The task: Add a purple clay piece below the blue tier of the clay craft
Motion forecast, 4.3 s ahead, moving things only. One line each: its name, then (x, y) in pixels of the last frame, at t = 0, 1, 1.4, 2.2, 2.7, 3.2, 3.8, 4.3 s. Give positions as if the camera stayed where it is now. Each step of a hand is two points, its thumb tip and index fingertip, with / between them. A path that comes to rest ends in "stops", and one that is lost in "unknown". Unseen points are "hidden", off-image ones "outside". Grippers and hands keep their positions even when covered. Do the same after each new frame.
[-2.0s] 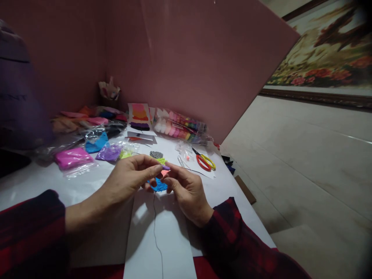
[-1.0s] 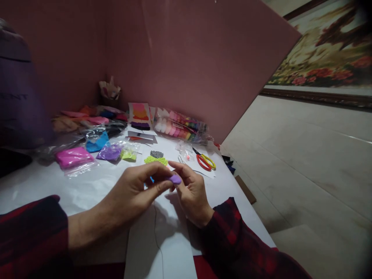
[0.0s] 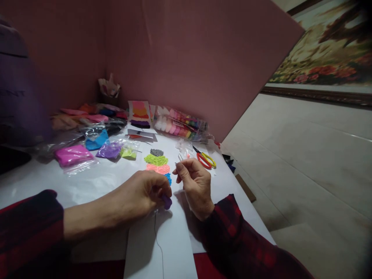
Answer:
small purple clay piece: (166, 201) (167, 201) (168, 182) (159, 162) (162, 171) (164, 173) (164, 176) (161, 176)
left hand: (164, 200)/(169, 203) (163, 199)/(171, 204) (170, 180)/(169, 181) (163, 159)/(159, 162) (168, 168)/(164, 170) (169, 169)/(166, 165) (178, 176)/(168, 176) (172, 180)/(167, 176)
right hand: (178, 164)/(178, 170) (176, 165)/(175, 171) (175, 166)/(175, 171) (175, 167)/(174, 171) (166, 176)/(167, 176) (168, 174)/(168, 175) (167, 175)/(166, 178) (165, 178)/(165, 180)

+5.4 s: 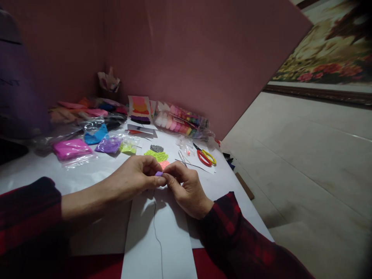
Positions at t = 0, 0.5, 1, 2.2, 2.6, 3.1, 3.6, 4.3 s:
small purple clay piece: (159, 174) (161, 171) (160, 167) (165, 168) (164, 167) stops
left hand: (170, 179)/(166, 174) (171, 171)/(166, 171) (170, 166)/(165, 171) (175, 172)/(173, 176) (174, 172)/(170, 178) (173, 169)/(167, 178) (173, 169)/(166, 180) (173, 170)/(164, 183)
right hand: (164, 175)/(163, 178) (165, 173)/(164, 176) (166, 174)/(164, 171) (169, 173)/(165, 169) (168, 173)/(163, 166) stops

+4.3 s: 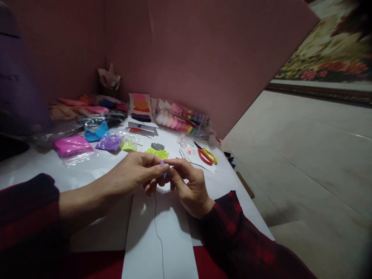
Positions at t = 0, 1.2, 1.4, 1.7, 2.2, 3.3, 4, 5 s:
small purple clay piece: (163, 164) (165, 169) (162, 173) (164, 164) (165, 163) (165, 164) (161, 160) (160, 161)
left hand: (174, 168)/(165, 180) (172, 166)/(163, 182) (173, 161)/(165, 182) (171, 164)/(164, 176) (171, 163)/(167, 176) (169, 164)/(169, 164) (166, 158)/(171, 158) (174, 165)/(171, 161)

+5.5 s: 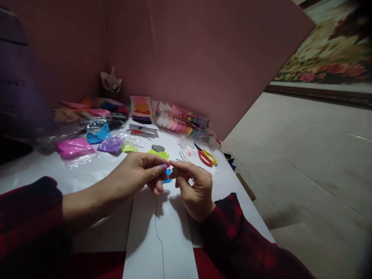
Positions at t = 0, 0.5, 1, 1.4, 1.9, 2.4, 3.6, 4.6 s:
small purple clay piece: (164, 167) (162, 169) (164, 166) (163, 164) (165, 167) (171, 168) (166, 166) (171, 167)
right hand: (175, 172)/(168, 162) (168, 173)/(164, 168) (172, 175)/(164, 169) (172, 176)/(164, 168) (171, 173)/(166, 167) (173, 171)/(171, 165) (175, 171)/(166, 167) (169, 170)/(170, 166)

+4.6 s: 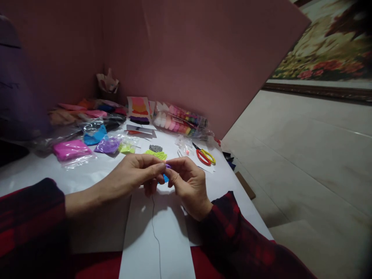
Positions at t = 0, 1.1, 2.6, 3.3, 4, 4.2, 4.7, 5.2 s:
small purple clay piece: (167, 167) (162, 161) (158, 161) (159, 162) (162, 166) (162, 168) (159, 166) (159, 166)
left hand: (170, 164)/(166, 175) (168, 164)/(167, 169) (163, 162)/(159, 162) (167, 164)/(160, 164) (169, 168)/(164, 169) (169, 170)/(164, 167) (167, 167)/(166, 166) (167, 167)/(167, 167)
right hand: (165, 170)/(166, 166) (172, 170)/(163, 164) (181, 159)/(171, 153) (176, 161)/(170, 160) (165, 167)/(164, 164) (164, 168)/(162, 163) (168, 170)/(162, 165) (171, 169)/(164, 165)

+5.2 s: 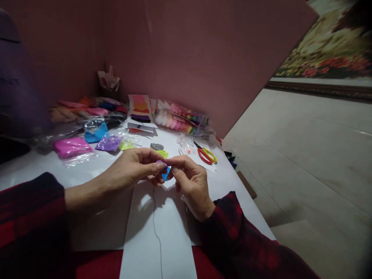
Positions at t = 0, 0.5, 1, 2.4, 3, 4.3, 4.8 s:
small purple clay piece: (160, 164) (162, 166) (165, 168) (164, 171) (163, 172) hidden hidden
right hand: (172, 167)/(165, 163) (166, 166)/(165, 164) (166, 166)/(164, 166) (166, 165)/(163, 168) (164, 165)/(162, 170) (161, 169)/(160, 175) (161, 169)/(159, 174)

